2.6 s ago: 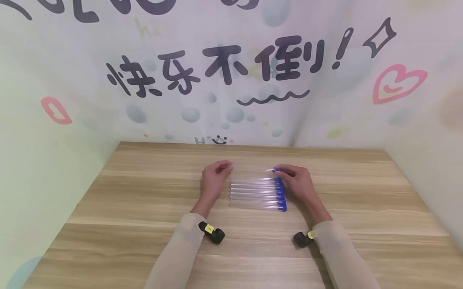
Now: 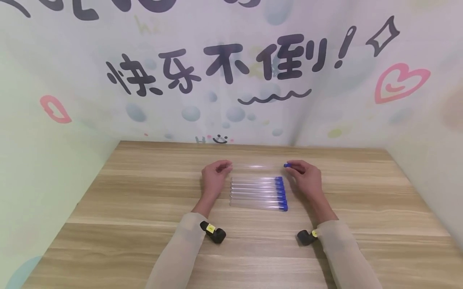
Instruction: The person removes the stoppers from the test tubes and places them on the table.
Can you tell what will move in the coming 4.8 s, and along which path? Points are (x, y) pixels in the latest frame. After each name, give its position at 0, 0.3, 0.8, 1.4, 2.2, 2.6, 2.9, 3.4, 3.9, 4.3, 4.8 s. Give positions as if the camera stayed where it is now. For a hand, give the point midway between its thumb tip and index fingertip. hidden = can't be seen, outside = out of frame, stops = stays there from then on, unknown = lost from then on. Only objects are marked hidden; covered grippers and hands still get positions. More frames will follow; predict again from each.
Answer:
left hand: (231, 165) (232, 165) (233, 166) (233, 166) (233, 167) (232, 165) (230, 166) (230, 171) (232, 176) stops
right hand: (286, 166) (287, 167) (285, 170) (285, 170) (286, 167) (288, 166) (289, 166) (284, 174) (283, 177) (281, 180) (280, 180)

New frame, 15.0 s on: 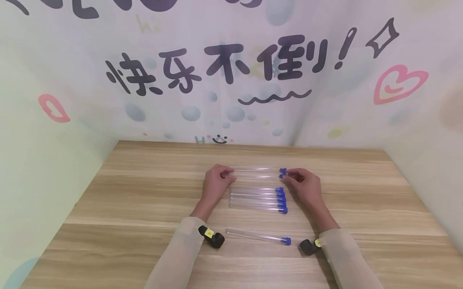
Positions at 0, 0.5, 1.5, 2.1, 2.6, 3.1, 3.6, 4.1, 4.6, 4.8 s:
clear test tube: (254, 189) (254, 189) (254, 189) (255, 189) (255, 188) (255, 186) (255, 186) (255, 182) stops
left hand: (234, 174) (231, 174) (233, 181) (234, 182) (234, 183) (234, 183) (233, 183) (233, 180) stops
right hand: (285, 174) (288, 173) (280, 184) (280, 185) (280, 186) (280, 186) (280, 186) (280, 183) stops

